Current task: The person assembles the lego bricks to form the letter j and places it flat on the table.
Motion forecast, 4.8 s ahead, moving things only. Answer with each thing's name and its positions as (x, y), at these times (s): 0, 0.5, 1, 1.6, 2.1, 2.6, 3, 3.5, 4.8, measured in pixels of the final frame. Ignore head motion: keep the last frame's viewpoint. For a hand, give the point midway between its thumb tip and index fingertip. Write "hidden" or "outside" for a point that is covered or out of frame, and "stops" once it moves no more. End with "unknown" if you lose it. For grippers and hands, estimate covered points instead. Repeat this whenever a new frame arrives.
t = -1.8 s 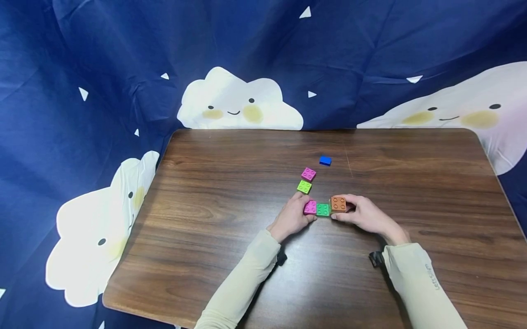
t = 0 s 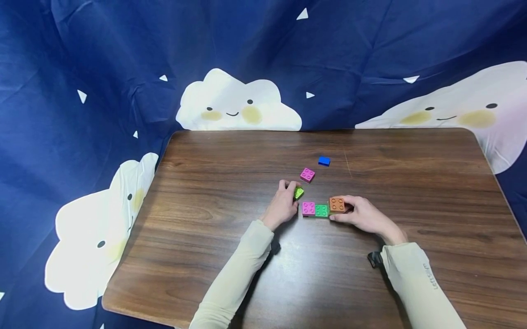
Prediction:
lime green square lego brick: (298, 193) (295, 196) (293, 197) (296, 192) (304, 189) (317, 191) (327, 195) (335, 201) (338, 202)
left hand: (304, 194) (301, 197) (301, 199) (305, 194) (314, 190) (328, 191) (337, 196) (346, 203) (349, 203)

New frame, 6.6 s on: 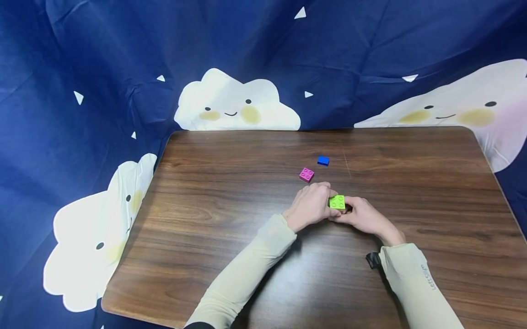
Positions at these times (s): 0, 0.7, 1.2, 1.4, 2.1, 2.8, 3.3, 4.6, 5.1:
left hand: (345, 206) (344, 206) (342, 205) (326, 183) (310, 171) (313, 176) (308, 182) stops

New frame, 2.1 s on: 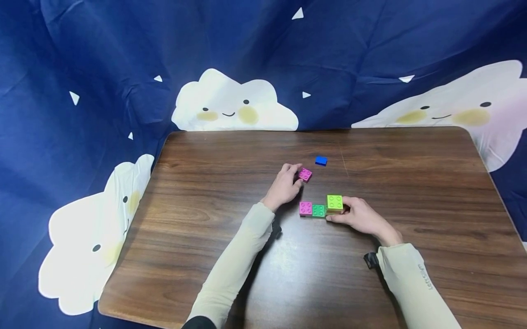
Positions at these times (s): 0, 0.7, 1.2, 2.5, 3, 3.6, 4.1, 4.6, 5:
pink square lego brick: (305, 175) (306, 175) (302, 181) (298, 182) (297, 183) (301, 178) (311, 176) (324, 183) (329, 186)
left hand: (307, 172) (311, 176) (306, 182) (303, 184) (303, 184) (308, 179) (317, 176) (329, 182) (334, 186)

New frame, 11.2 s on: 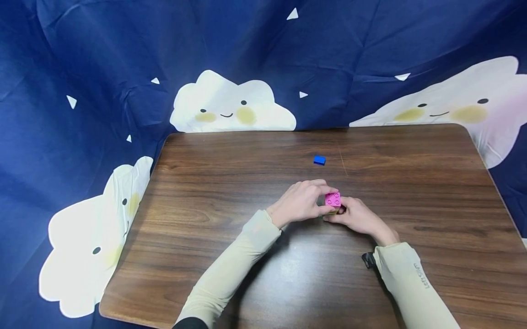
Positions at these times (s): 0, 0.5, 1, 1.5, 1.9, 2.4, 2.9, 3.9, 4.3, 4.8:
lime green square lego brick: hidden (332, 208) (332, 208) (332, 208) (332, 205) (327, 189) (326, 187) (323, 187) stops
pink square lego brick: (333, 199) (332, 199) (332, 199) (332, 199) (333, 196) (327, 179) (325, 179) (322, 180) stops
left hand: (342, 201) (338, 199) (327, 189) (320, 208) (317, 209) (317, 209) (319, 216) stops
right hand: (333, 215) (331, 214) (330, 214) (331, 214) (332, 213) (333, 204) (333, 206) stops

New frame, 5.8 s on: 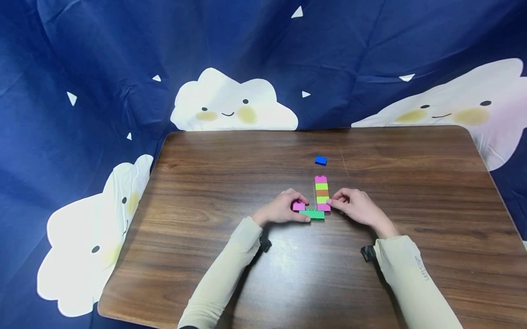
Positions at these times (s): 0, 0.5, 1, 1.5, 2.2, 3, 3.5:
right hand: (337, 201) (336, 181) (332, 163) (331, 158) (329, 161) (328, 164) (327, 165)

